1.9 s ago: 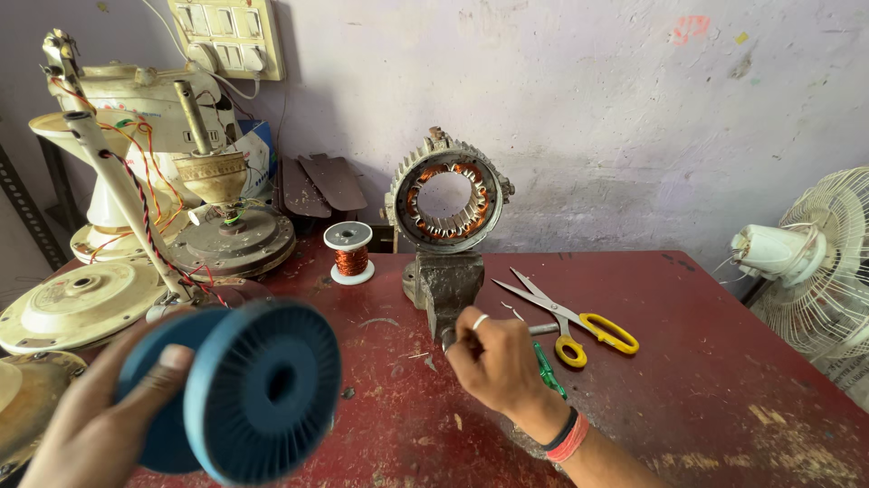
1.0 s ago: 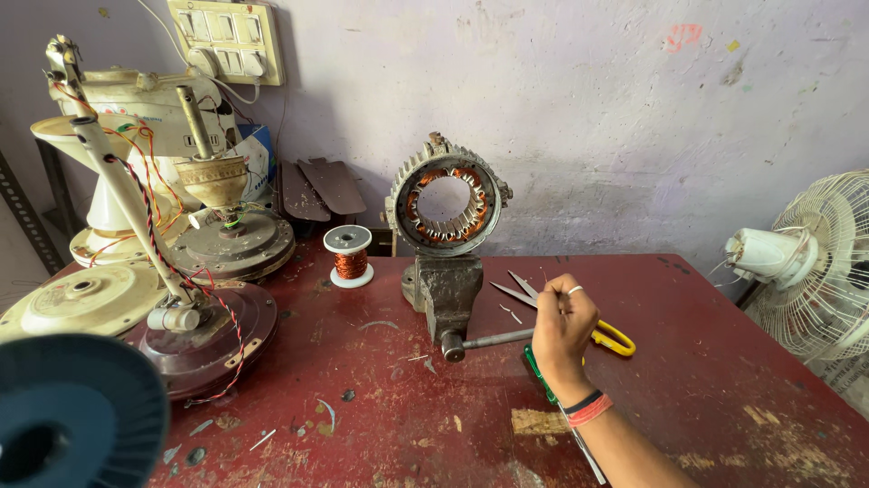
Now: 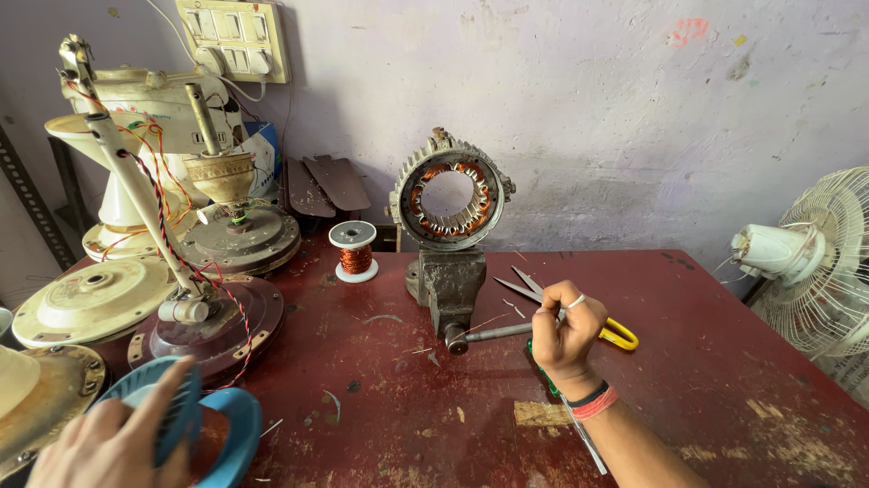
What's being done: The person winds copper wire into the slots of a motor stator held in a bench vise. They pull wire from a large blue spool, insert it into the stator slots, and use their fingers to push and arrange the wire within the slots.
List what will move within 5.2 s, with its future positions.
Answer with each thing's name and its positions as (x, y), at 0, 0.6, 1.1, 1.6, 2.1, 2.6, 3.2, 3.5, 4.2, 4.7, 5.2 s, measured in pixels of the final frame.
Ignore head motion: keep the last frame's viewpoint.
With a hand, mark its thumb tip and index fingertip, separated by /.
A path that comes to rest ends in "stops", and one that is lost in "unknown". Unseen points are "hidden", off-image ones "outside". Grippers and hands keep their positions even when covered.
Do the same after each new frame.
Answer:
large blue wire spool: (179, 426) (277, 424) stops
thin copper wire strand: (547, 305) hidden hidden hidden hidden hidden (456, 242) (444, 231) (443, 236) (443, 241) (453, 248)
left hand: (184, 448)/(183, 358) (373, 297)/(329, 206) (432, 242)/(404, 185) (444, 240)/(434, 213) (443, 237)/(430, 212) (443, 237)/(430, 213) (440, 234)/(426, 210) (443, 236)/(435, 213) stops
right hand: (553, 307)/(550, 311) (523, 341)/(527, 341) (488, 357)/(496, 361) (471, 369)/(477, 369) (398, 452)/(414, 447) outside (455, 254)/(456, 227) (449, 239)/(446, 230) (394, 379)/(419, 371) (453, 256)/(438, 248) (455, 254)/(460, 254)

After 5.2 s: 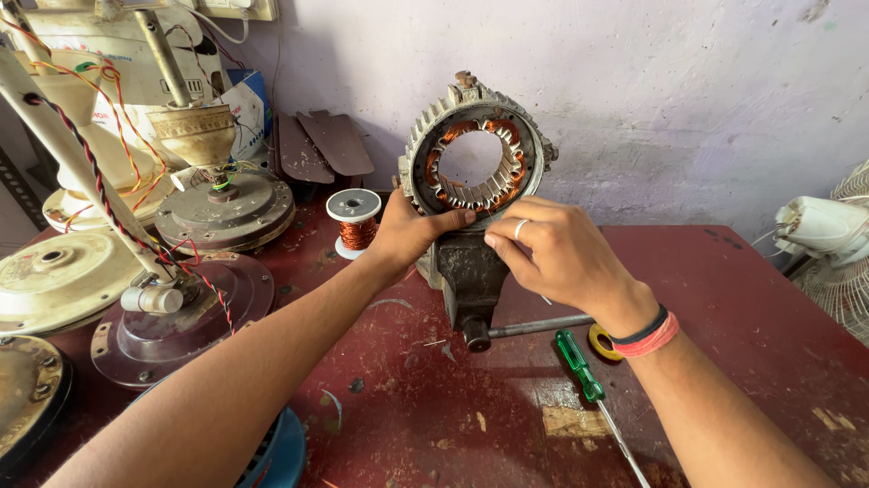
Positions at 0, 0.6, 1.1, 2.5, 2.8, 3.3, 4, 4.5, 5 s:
thin copper wire strand: (486, 232) (473, 272) (461, 318) (474, 208) (473, 211) (485, 222) (474, 285) (476, 288) (480, 198)
left hand: (471, 217)/(461, 188) (475, 221)/(456, 189) (481, 224)/(448, 180) (468, 214)/(457, 186) (470, 215)/(456, 186) (471, 214)/(452, 182) (471, 213)/(448, 181) (486, 222)/(457, 184) (452, 192)/(447, 180)
right hand: (488, 240)/(494, 239) (477, 284)/(487, 288) (486, 317)/(467, 317) (481, 211)/(495, 165) (479, 212)/(488, 173) (496, 235)/(531, 251) (478, 314)/(488, 316) (478, 308)/(486, 309) (486, 200)/(486, 206)

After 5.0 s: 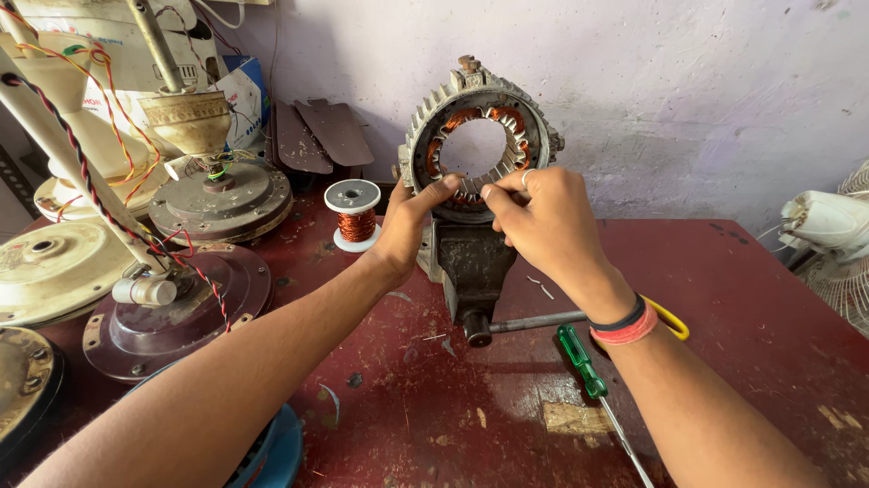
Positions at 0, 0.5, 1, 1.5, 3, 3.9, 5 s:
left hand: (453, 183)/(449, 171) (466, 190)/(448, 172) (468, 193)/(441, 175) (470, 206)/(456, 173) stops
right hand: (489, 192)/(488, 198) (496, 192)/(498, 185) (490, 190)/(480, 167) (492, 194)/(473, 169) (498, 185)/(494, 170) (478, 183)/(477, 168) (487, 204)/(501, 152)

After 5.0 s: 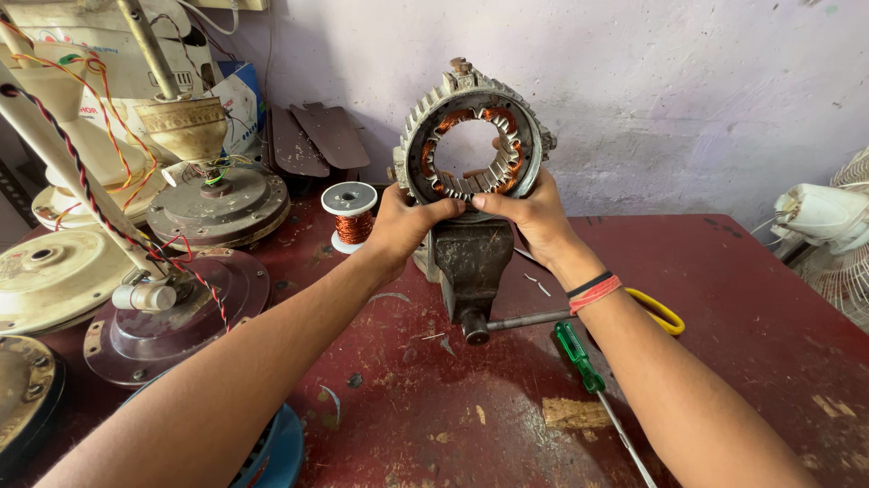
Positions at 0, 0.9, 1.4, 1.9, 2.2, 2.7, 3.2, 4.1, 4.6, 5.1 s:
thin copper wire strand: (470, 198) (464, 199) (479, 204) (482, 204) (470, 187) (468, 187) (468, 190) (472, 215) (476, 185) (471, 182)
left hand: (459, 206)/(441, 186) (456, 203)/(429, 172) (457, 205)/(434, 174) (459, 205)/(438, 178) (459, 204)/(436, 177) (462, 207)/(448, 178) stops
right hand: (479, 202)/(492, 150) (471, 202)/(478, 166) (503, 204)/(513, 200) (491, 192)/(493, 189) (475, 184)/(472, 177) (474, 188)/(462, 165) (477, 193)/(457, 166) (466, 233)/(488, 232) (477, 183)/(481, 177) (475, 179)/(469, 168)

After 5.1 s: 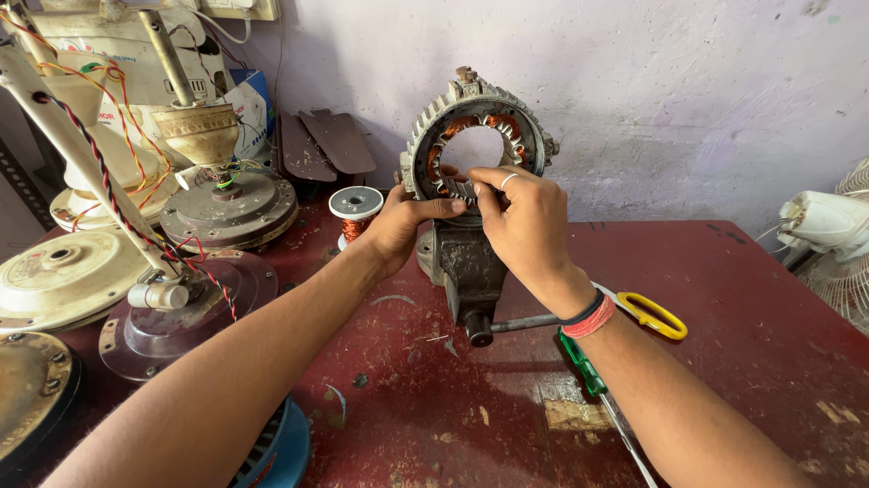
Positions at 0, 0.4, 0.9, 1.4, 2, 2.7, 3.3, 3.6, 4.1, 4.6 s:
thin copper wire strand: (475, 186) (475, 189) (486, 198) (484, 199) (484, 203) (487, 196) (480, 215) (467, 227) (456, 271) (476, 284)
right hand: (479, 183)/(473, 173) (478, 184)/(473, 173) (494, 195)/(492, 188) (492, 197)/(492, 190) (490, 201)/(490, 196) (494, 195)/(489, 186) (492, 232)/(483, 213) (477, 249)/(464, 225) (464, 283)/(453, 273) (485, 296)/(499, 296)

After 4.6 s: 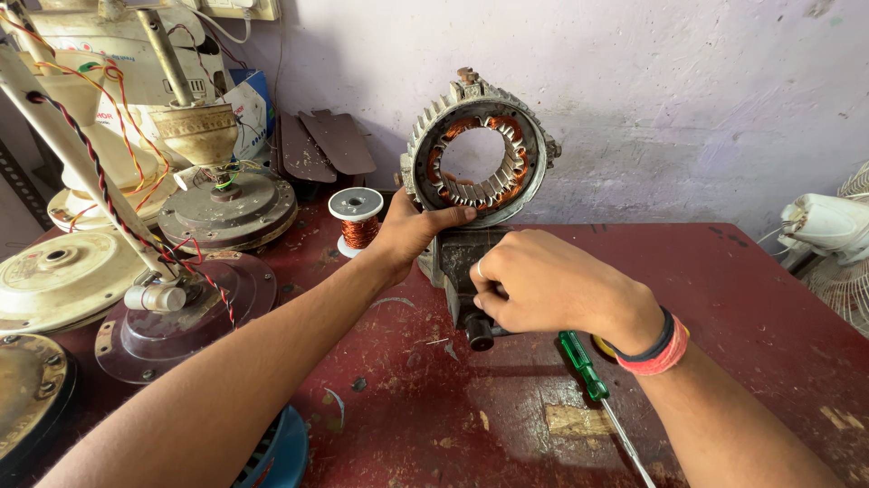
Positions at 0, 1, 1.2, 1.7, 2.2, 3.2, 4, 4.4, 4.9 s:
thin copper wire strand: (477, 289) (477, 207) (478, 207) (471, 204) stops
left hand: (471, 214)/(458, 186) (469, 214)/(451, 186) (468, 212)/(442, 187) (468, 214)/(458, 194) (467, 208)/(452, 175) (462, 208)/(445, 179) (466, 204)/(443, 164) (464, 206)/(453, 180) (467, 206)/(456, 179)
right hand: (486, 301)/(500, 301) (537, 145)/(571, 117) (518, 161)/(581, 118) (478, 201)/(490, 153) (479, 207)/(492, 156) (475, 207)/(481, 166) (476, 209)/(479, 170) stops

